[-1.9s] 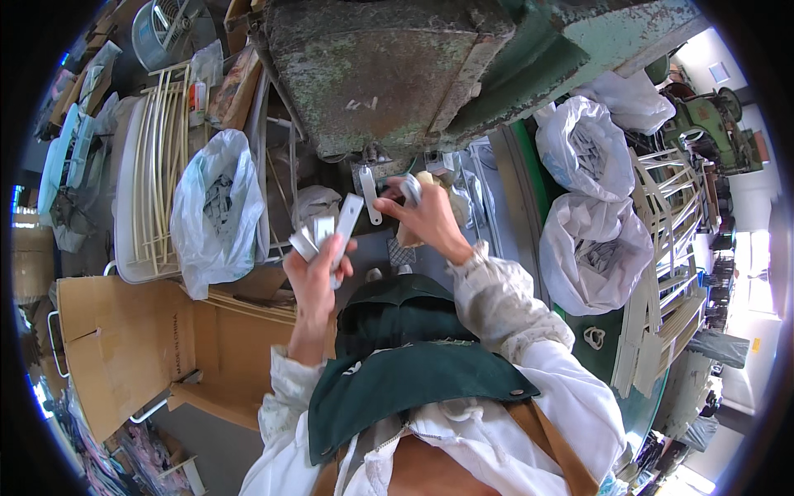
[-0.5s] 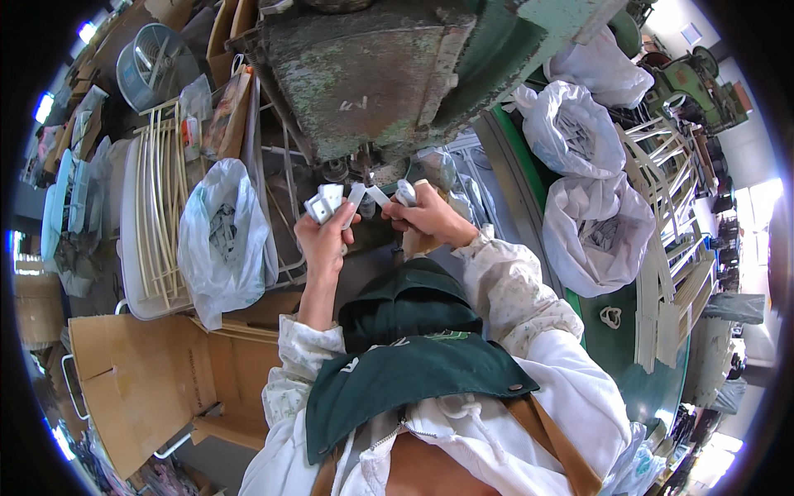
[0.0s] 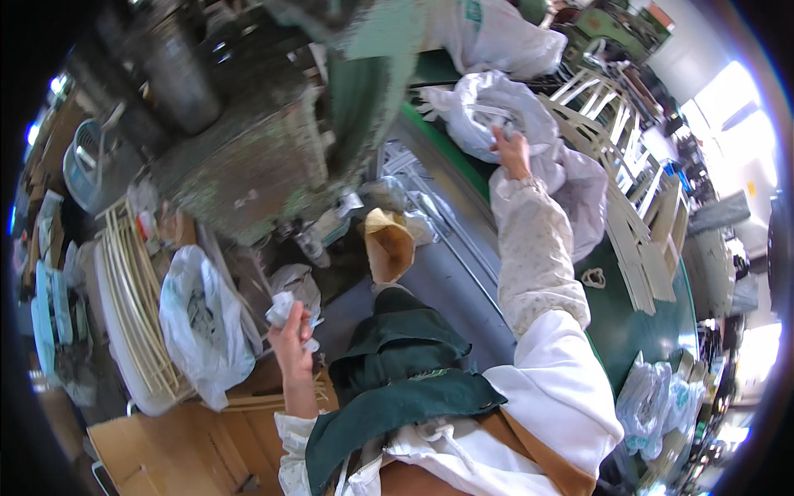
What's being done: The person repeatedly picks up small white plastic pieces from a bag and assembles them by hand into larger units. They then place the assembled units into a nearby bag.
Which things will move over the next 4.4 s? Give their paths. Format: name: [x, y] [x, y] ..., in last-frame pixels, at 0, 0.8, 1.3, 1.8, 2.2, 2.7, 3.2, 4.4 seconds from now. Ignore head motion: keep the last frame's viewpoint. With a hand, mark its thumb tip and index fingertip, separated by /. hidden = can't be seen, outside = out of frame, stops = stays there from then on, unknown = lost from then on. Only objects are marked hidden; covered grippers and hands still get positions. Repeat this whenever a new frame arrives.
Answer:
bunch of white brackets: [284, 311] [285, 276] [290, 269] [290, 293] [308, 296] [275, 290] [272, 262] [268, 303]
flat white strip: hidden [307, 243] [314, 257] [314, 257] [314, 257] [314, 257] [315, 256] [466, 169]
white bracket: hidden hidden hidden [305, 282] [300, 279] [293, 274] [297, 248] hidden
left hand: [295, 305]/[294, 306] [300, 267]/[295, 259] [310, 254]/[304, 255] [298, 291]/[304, 282] [301, 301]/[315, 304] [297, 283]/[292, 277] [298, 254]/[293, 248] [285, 292]/[285, 296]
right hand: [484, 135]/[488, 138] [309, 235]/[314, 239] [338, 226]/[337, 229] [318, 215]/[315, 208] [313, 215]/[313, 206] [303, 242]/[305, 235] [319, 261]/[327, 268] [452, 153]/[446, 148]

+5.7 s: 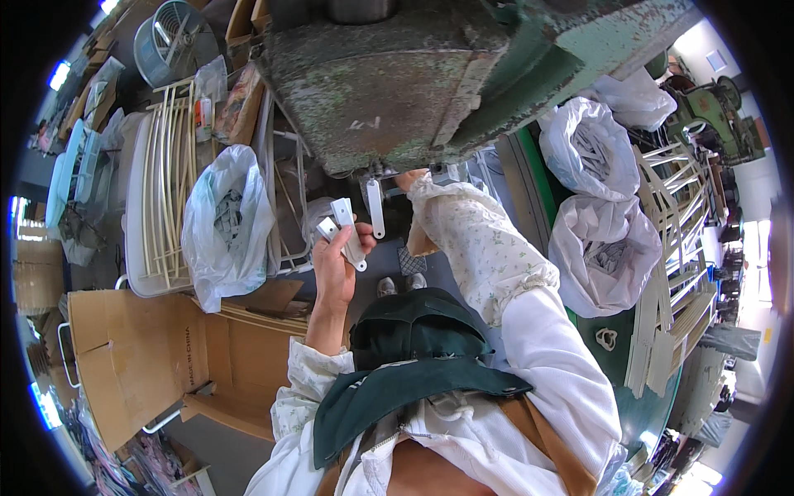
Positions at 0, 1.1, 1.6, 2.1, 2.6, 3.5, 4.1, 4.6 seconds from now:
bunch of white brackets: [340, 226] [340, 212] [343, 212] [338, 212] [335, 241] [342, 209] [337, 223] [329, 219]
bunch of flat white strips: hidden hidden [407, 203] [422, 197] hidden hidden hidden hidden
left hand: [345, 223]/[354, 217] [358, 199]/[360, 218] [354, 206]/[353, 218] [353, 206]/[349, 217] [359, 249]/[357, 239] [365, 201]/[373, 205] [350, 216]/[358, 216] [344, 211]/[353, 215]
right hand: [391, 164]/[393, 161] [393, 179]/[398, 188] [381, 211]/[385, 218] [400, 213]/[403, 223] [574, 168]/[570, 171] [398, 184]/[397, 189] [401, 162]/[407, 152] [379, 183]/[380, 174]

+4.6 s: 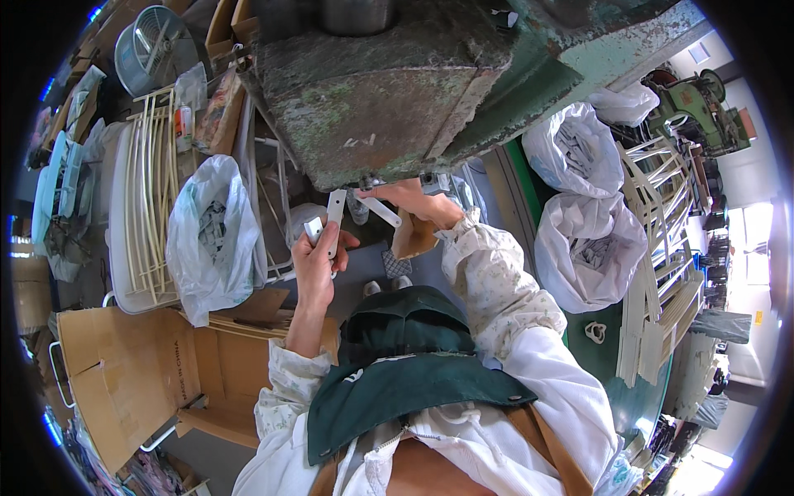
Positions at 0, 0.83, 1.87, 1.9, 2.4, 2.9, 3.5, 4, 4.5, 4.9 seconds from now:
bunch of white brackets: [315, 231] [317, 223] [338, 237] [338, 238] [331, 228] [334, 223] [340, 210] [351, 200] [348, 205] [345, 205]
bunch of flat white strips: hidden [405, 208] [393, 193] [393, 192] hidden hidden hidden [396, 201] stops
flat white strip: hidden hidden hidden hidden [383, 194] [380, 204] [380, 204] [378, 223] [375, 217] [374, 216]
left hand: [330, 222]/[339, 226] [343, 216]/[349, 228] [337, 237]/[348, 223] [337, 236]/[349, 222] [334, 230]/[344, 216] [337, 229]/[348, 213] [340, 214]/[350, 207] [347, 202]/[357, 212] [341, 212]/[349, 224] [336, 212]/[342, 224]
right hand: [364, 192]/[364, 183] [383, 220]/[383, 231] [376, 194]/[374, 202] [373, 193]/[372, 202] [396, 189]/[395, 192] [383, 169]/[384, 162] [365, 190]/[372, 180] [374, 215]/[382, 224] stops

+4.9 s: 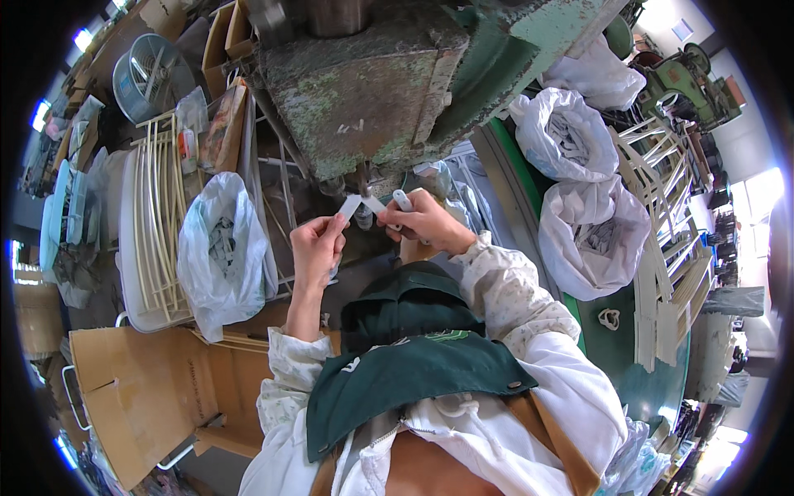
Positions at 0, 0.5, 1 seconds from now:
bunch of flat white strips: [402, 201] [393, 200] [384, 200]
left hand: [341, 215]/[348, 227] [363, 231]/[378, 229] [365, 195]/[374, 207]
right hand: [382, 214]/[385, 226] [543, 148]/[537, 151] [380, 192]/[381, 202]

